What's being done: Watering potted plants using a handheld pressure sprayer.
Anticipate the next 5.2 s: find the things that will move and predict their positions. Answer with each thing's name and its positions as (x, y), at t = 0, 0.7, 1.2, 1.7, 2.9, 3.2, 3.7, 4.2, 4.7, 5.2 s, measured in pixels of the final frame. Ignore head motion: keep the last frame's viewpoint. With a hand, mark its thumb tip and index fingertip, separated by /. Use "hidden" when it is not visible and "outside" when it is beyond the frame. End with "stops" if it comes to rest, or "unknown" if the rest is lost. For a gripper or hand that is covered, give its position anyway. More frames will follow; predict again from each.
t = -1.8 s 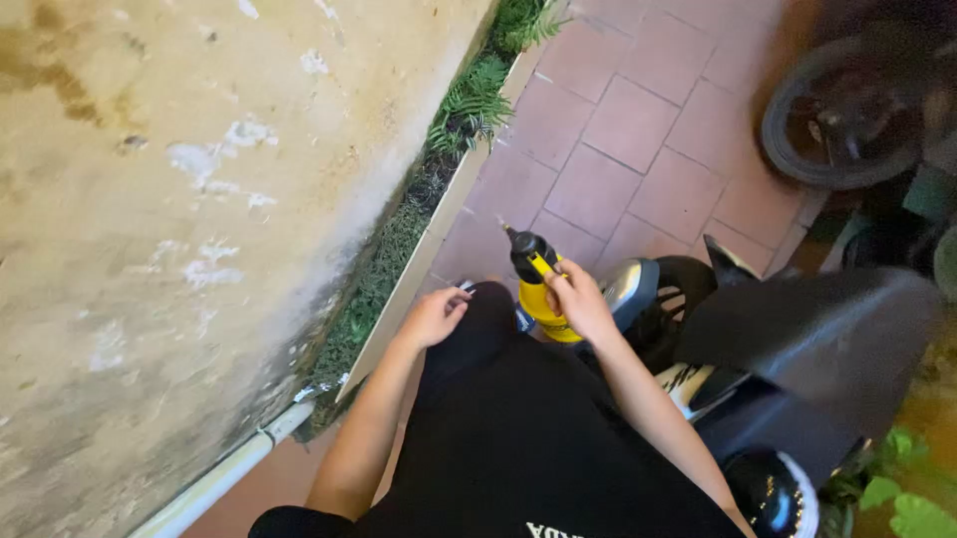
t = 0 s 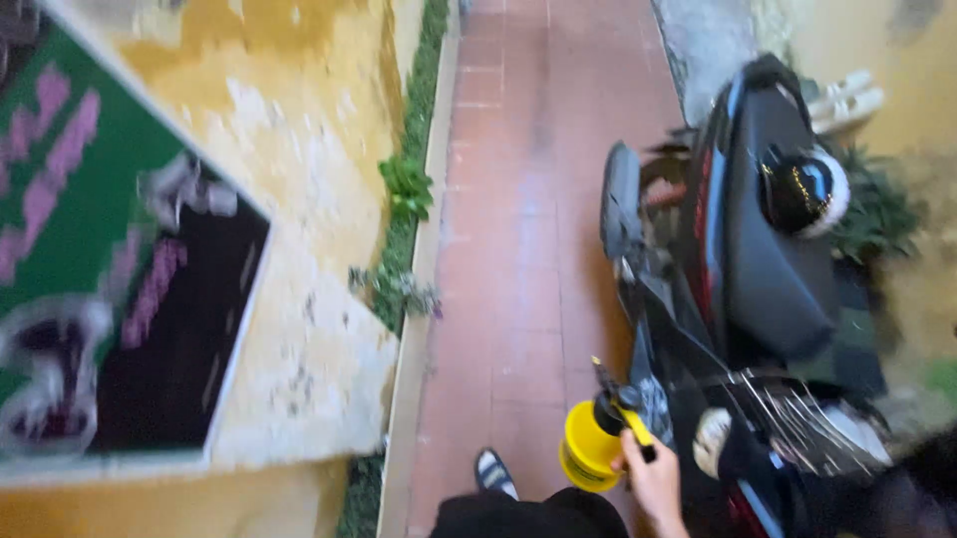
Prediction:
yellow and black pressure sprayer: (603, 433) (611, 116) (596, 1) outside outside outside outside outside outside outside
right hand: (633, 428)/(625, 440) (636, 113)/(622, 130) outside/(606, 10) outside outside outside outside outside outside outside

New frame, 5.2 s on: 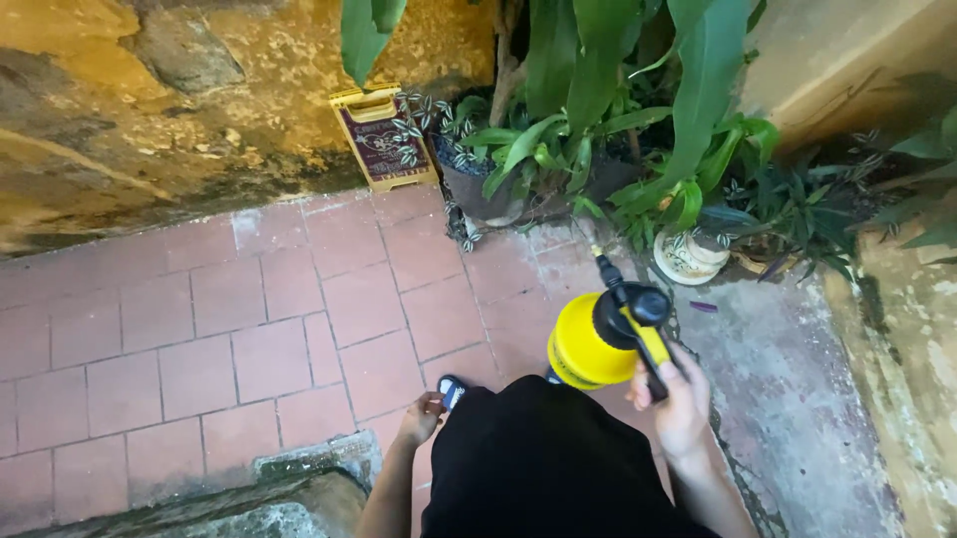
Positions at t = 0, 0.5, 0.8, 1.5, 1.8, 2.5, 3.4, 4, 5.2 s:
yellow and black pressure sprayer: (607, 332) (745, 289) (766, 277) (580, 256) (547, 252) (500, 281) (469, 303) (421, 289) (295, 177)
left hand: (437, 405)/(444, 398) (431, 413)/(436, 405) (431, 408)/(437, 401) (427, 412)/(432, 406) (426, 426)/(432, 419) (425, 422)/(429, 416) (491, 366)/(485, 356) (421, 320)/(420, 341) (272, 199)/(288, 218)
right hand: (667, 364)/(641, 364) (881, 380)/(802, 379) (924, 390)/(831, 377) (709, 295)/(653, 299) (643, 269)/(603, 276) (562, 284)/(538, 295) (491, 362)/(484, 347) (433, 348)/(440, 318) (328, 246)/(318, 240)

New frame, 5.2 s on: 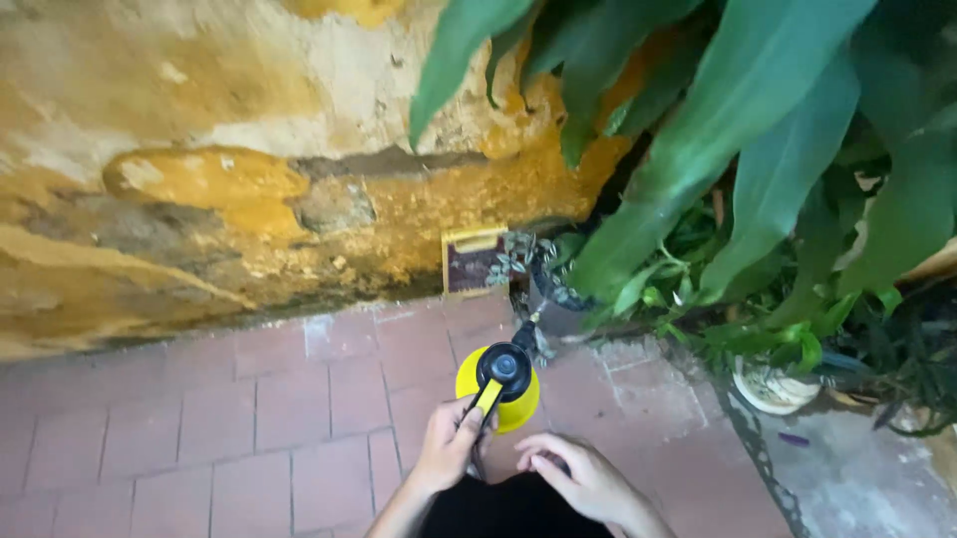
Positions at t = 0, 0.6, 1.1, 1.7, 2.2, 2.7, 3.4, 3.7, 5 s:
yellow and black pressure sprayer: (499, 383) (496, 310) (542, 287) (528, 295) (468, 289) (417, 323) (466, 373) (466, 371) (501, 372)
left hand: (481, 409)/(491, 425) (457, 349)/(477, 370) (480, 324)/(507, 346) (470, 335)/(501, 355) (407, 366)/(459, 367) (386, 395)/(430, 393) (459, 425)/(486, 433) (436, 433)/(475, 434) (474, 390)/(485, 412)
right hand: (536, 461)/(521, 450) (556, 451)/(542, 439) unknown

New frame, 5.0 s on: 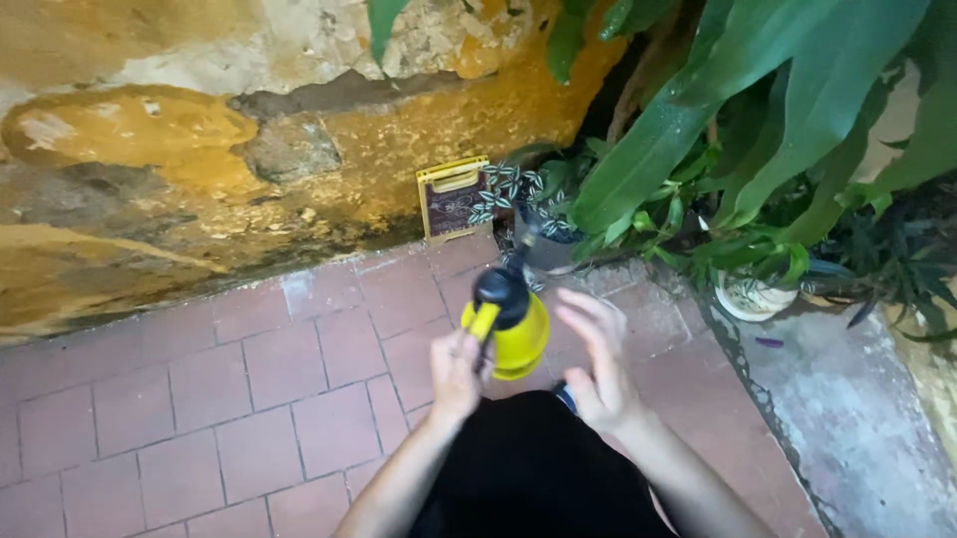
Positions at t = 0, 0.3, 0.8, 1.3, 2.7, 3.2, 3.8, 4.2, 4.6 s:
yellow and black pressure sprayer: (504, 317) (497, 289) (458, 269) (362, 313) (354, 74) (509, 45) (635, 229) (605, 270) (662, 297)
left hand: (478, 339)/(490, 359) (476, 324)/(493, 336) (409, 331)/(441, 336) (275, 402)/(331, 401) (262, 139)/(359, 162) (291, 52)/(433, 141) (481, 238)/(531, 294) (513, 333)/(539, 348) (599, 349)/(616, 368)
right hand: (568, 358)/(561, 310) (588, 358)/(582, 328) (563, 367)/(556, 344) (534, 374)/(522, 352) (477, 373)/(456, 355) (524, 380)/(507, 352) (566, 403)/(545, 369) (561, 398)/(542, 379) (566, 435)/(552, 427)

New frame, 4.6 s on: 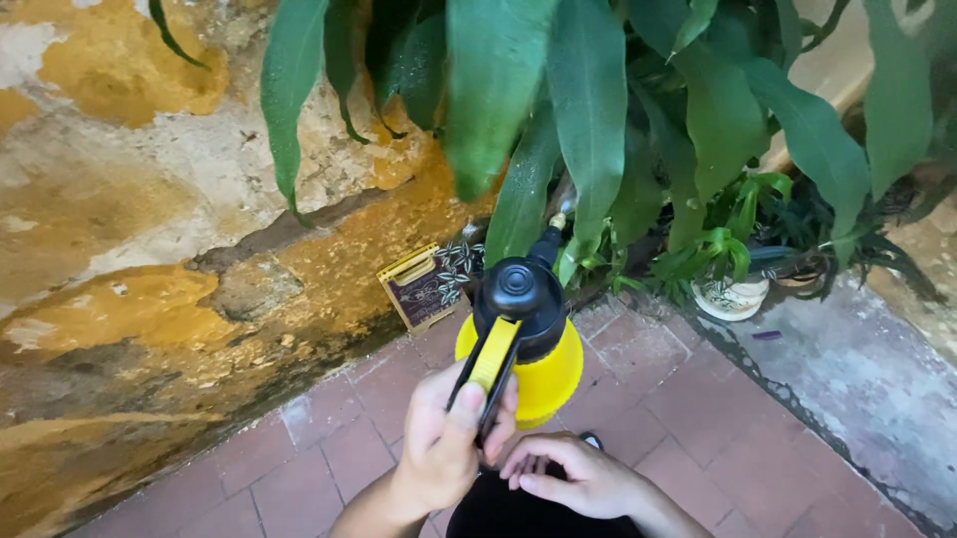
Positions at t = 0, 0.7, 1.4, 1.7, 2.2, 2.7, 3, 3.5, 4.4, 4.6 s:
yellow and black pressure sprayer: (520, 329) (655, 315) (742, 349) (712, 357) (653, 362) (623, 376) (605, 374) (569, 364) (536, 377) (567, 380)
left hand: (472, 387)/(510, 400) (637, 364)/(652, 385) (738, 395)/(740, 416) (720, 400)/(722, 411) (694, 419)/(674, 388) (609, 397)/(600, 374) (522, 407)/(522, 391) (460, 434)/(463, 425) (453, 447)/(459, 443) (451, 447)/(458, 441)
right hand: (522, 481)/(512, 477) (668, 459)/(633, 448) (775, 433)/(693, 440) (735, 415)/(682, 425) (686, 386)/(650, 392) (634, 362)/(630, 380) (611, 358)/(606, 375) (568, 343)/(564, 360) (532, 359)/(527, 374) (564, 361)/(557, 374)

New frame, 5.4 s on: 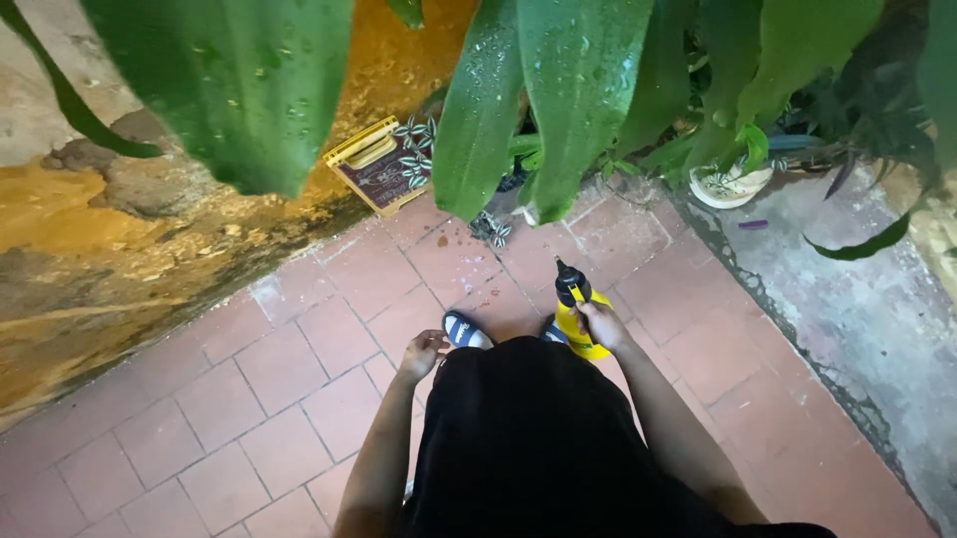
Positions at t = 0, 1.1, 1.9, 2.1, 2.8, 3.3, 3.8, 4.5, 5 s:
yellow and black pressure sprayer: (577, 311) (583, 260) (559, 275) (590, 273) (809, 254) (776, 255) (747, 259) (747, 258) (764, 277)
left hand: (439, 336)/(446, 332) (427, 353)/(432, 352) (425, 344)/(434, 343) (435, 338)/(439, 336) (488, 290)/(497, 273) (516, 353)/(512, 219) (537, 337)/(529, 191) (541, 338)/(523, 181) (559, 327)/(564, 185)
right hand: (579, 301)/(571, 313) (593, 234)/(582, 247) (569, 257)/(563, 275) (626, 275)/(615, 300) outside/(843, 408) (944, 483)/(796, 419) (924, 530)/(752, 412) (894, 529)/(763, 417) (767, 497)/(716, 450)

